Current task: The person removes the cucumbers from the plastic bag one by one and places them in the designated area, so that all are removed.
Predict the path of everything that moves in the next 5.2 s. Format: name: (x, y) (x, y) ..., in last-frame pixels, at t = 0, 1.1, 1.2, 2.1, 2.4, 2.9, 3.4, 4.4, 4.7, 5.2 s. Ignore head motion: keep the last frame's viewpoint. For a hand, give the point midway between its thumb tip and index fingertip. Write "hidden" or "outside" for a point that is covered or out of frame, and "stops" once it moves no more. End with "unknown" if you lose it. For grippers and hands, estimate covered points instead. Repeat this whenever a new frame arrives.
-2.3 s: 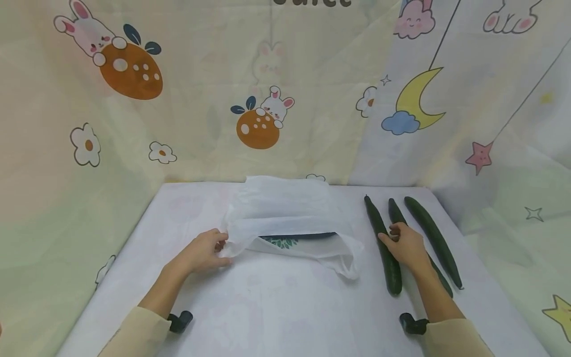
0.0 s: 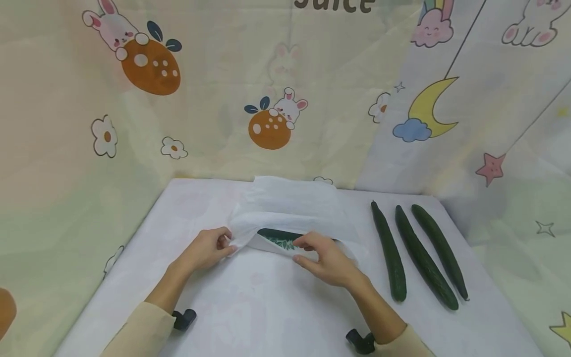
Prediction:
long green cucumber: (295, 236) (294, 234) (294, 234) (294, 231) (294, 231) (294, 232) (295, 233) (297, 243) (296, 242) (287, 249)
right hand: (295, 255) (289, 240) (290, 238) (290, 233) (290, 233) (288, 235) (288, 239) (297, 247) (301, 249) (296, 254)

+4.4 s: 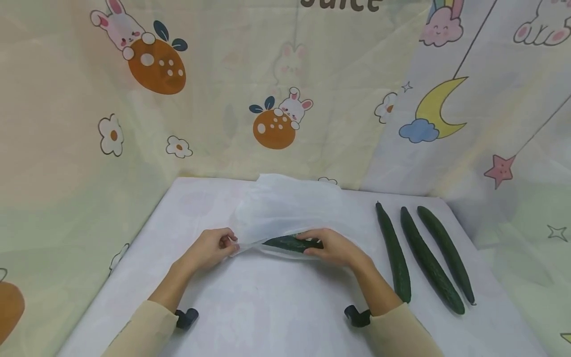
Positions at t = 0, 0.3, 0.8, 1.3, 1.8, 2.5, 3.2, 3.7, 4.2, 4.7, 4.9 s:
long green cucumber: (302, 244) (299, 243) (291, 251) (293, 239) (328, 220) (381, 193) (409, 229) (394, 245) (391, 251) (386, 251) (385, 251)
right hand: (301, 248) (305, 249) (300, 255) (302, 244) (332, 223) (403, 190) (409, 211) (388, 222) (380, 231) stops

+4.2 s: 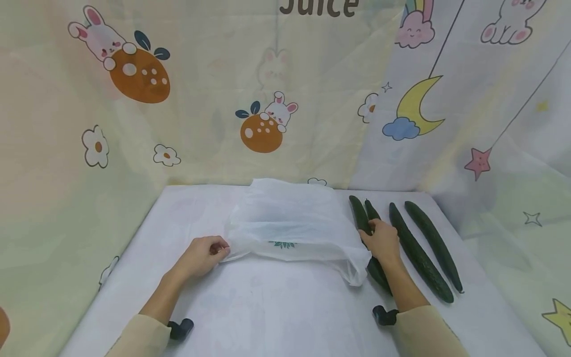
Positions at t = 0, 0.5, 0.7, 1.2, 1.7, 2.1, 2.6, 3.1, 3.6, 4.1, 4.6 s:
long green cucumber: (369, 243) (366, 244) (365, 243) (348, 249) stops
right hand: (369, 228) (369, 231) (369, 231) (370, 220) (352, 216) (323, 227) (290, 249) (277, 260) (274, 252) (276, 240) (283, 227)

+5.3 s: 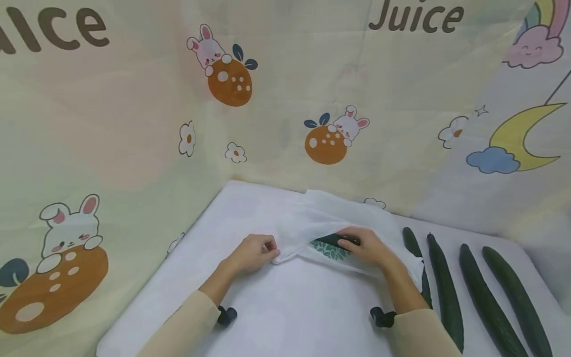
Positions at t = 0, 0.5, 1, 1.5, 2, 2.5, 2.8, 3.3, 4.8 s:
white plastic bag: (342, 226) (341, 229) (340, 228) (341, 229) (341, 232) (342, 236) (342, 236) (344, 237) (347, 244)
thick green cucumber: (344, 241) (346, 242) (346, 243) (348, 245) (349, 251) (348, 261) (342, 264) (328, 268) (446, 221)
right hand: (338, 240) (342, 242) (342, 243) (343, 247) (347, 254) (349, 263) (346, 267) (335, 272) (458, 222)

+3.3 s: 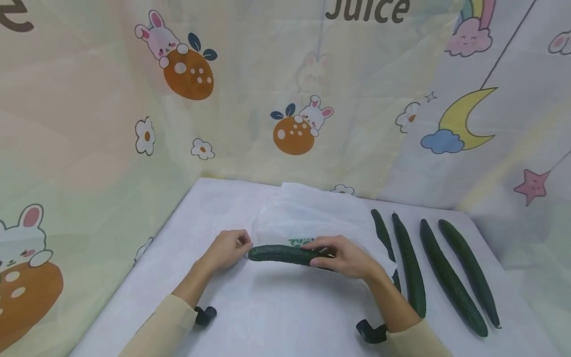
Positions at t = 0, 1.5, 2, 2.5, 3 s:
thick green cucumber: (302, 256) (404, 200) (461, 209) (497, 242) (499, 264)
right hand: (309, 259) (414, 201) (473, 211) (508, 234) (512, 257)

